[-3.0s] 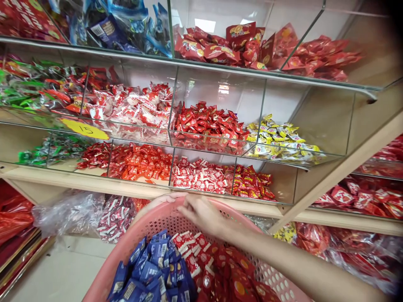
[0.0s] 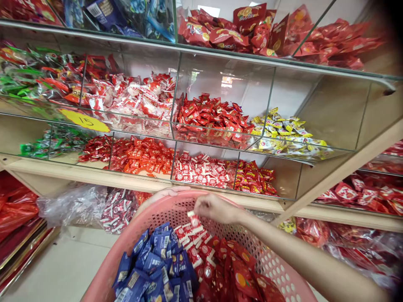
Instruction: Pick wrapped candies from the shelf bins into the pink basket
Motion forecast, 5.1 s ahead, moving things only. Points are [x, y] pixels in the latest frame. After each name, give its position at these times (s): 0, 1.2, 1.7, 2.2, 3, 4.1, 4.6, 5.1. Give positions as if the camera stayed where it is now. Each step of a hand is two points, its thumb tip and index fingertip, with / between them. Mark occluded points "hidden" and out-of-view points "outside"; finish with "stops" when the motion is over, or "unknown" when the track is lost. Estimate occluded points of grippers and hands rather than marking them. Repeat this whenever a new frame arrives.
right hand: [197, 210]/[198, 214] [184, 174]/[193, 176] [192, 172]/[197, 173] [215, 225]/[215, 226] [217, 223]/[219, 224] [215, 184]/[214, 187] [214, 230]/[213, 232] [216, 179]/[216, 182]

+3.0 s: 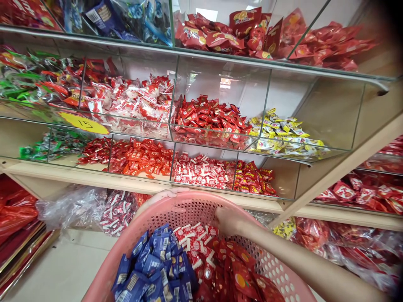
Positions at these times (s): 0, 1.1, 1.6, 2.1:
right hand: [217, 223]/[218, 224] [213, 184]/[213, 188] [213, 230]/[212, 233] [215, 180]/[214, 182]

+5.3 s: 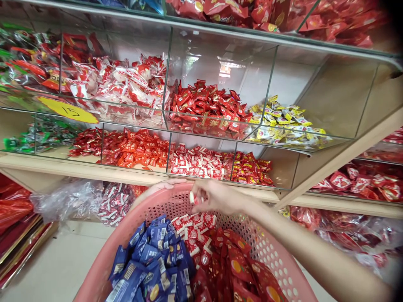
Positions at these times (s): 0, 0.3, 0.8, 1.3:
right hand: [196, 211]/[198, 198] [199, 258]/[199, 240] [201, 181]/[203, 183] [213, 173]/[211, 175]

